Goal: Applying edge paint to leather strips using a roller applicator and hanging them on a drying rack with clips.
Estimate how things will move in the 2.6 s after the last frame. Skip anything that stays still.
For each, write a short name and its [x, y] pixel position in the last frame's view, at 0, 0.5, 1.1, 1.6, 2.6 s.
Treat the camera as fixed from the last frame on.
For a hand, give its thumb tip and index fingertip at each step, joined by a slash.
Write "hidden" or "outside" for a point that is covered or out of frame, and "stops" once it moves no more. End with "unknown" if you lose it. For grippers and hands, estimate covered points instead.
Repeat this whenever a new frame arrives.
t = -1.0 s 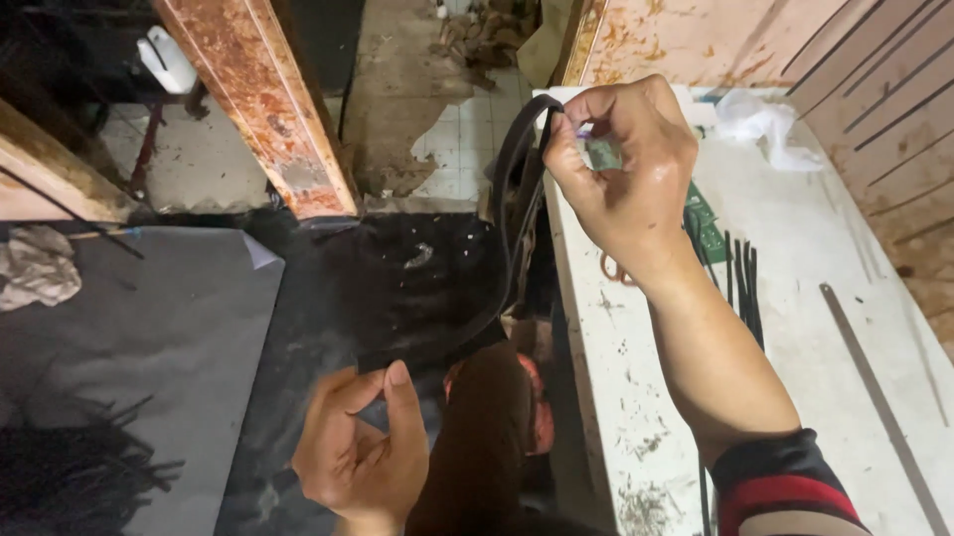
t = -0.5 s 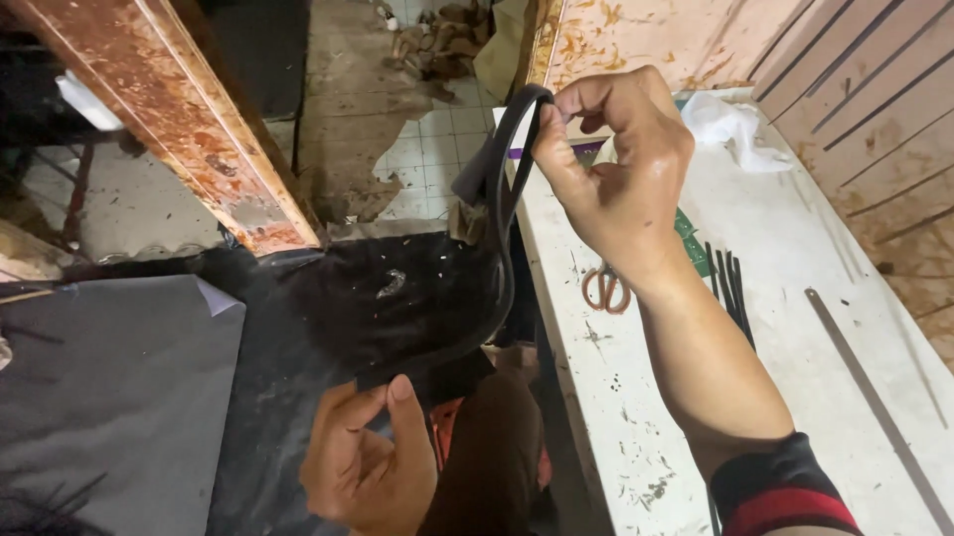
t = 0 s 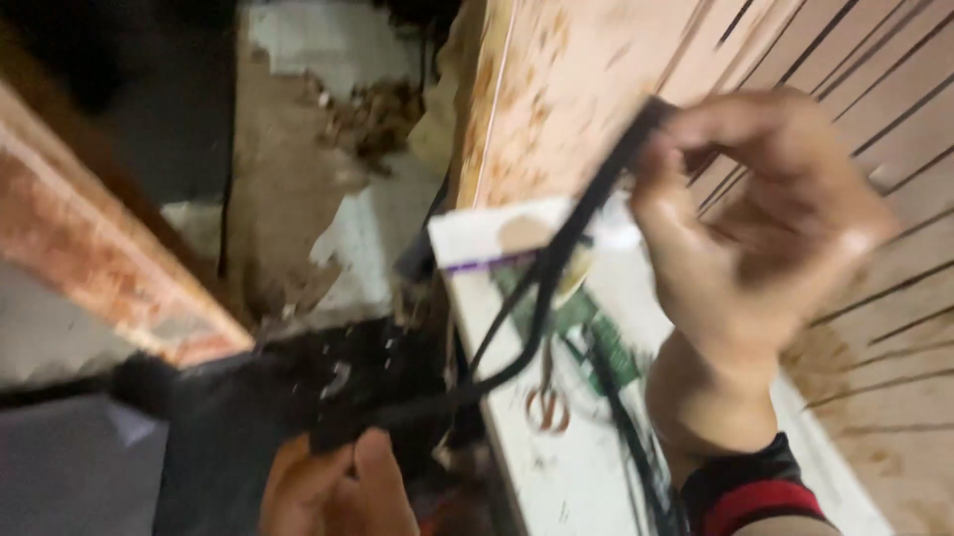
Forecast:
left hand: [378, 436]/[373, 442] outside unknown

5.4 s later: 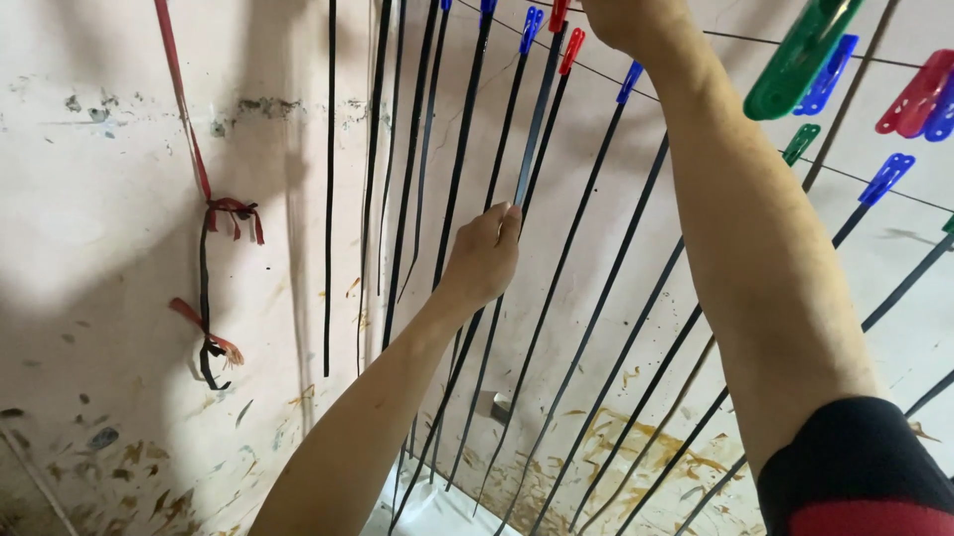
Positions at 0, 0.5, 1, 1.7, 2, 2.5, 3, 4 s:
long black leather strip: [480, 305] [516, 350] [516, 350] [516, 350] [516, 350] hidden hidden hidden
left hand: [523, 206]/[514, 209] [551, 356]/[558, 337] outside outside outside outside outside outside

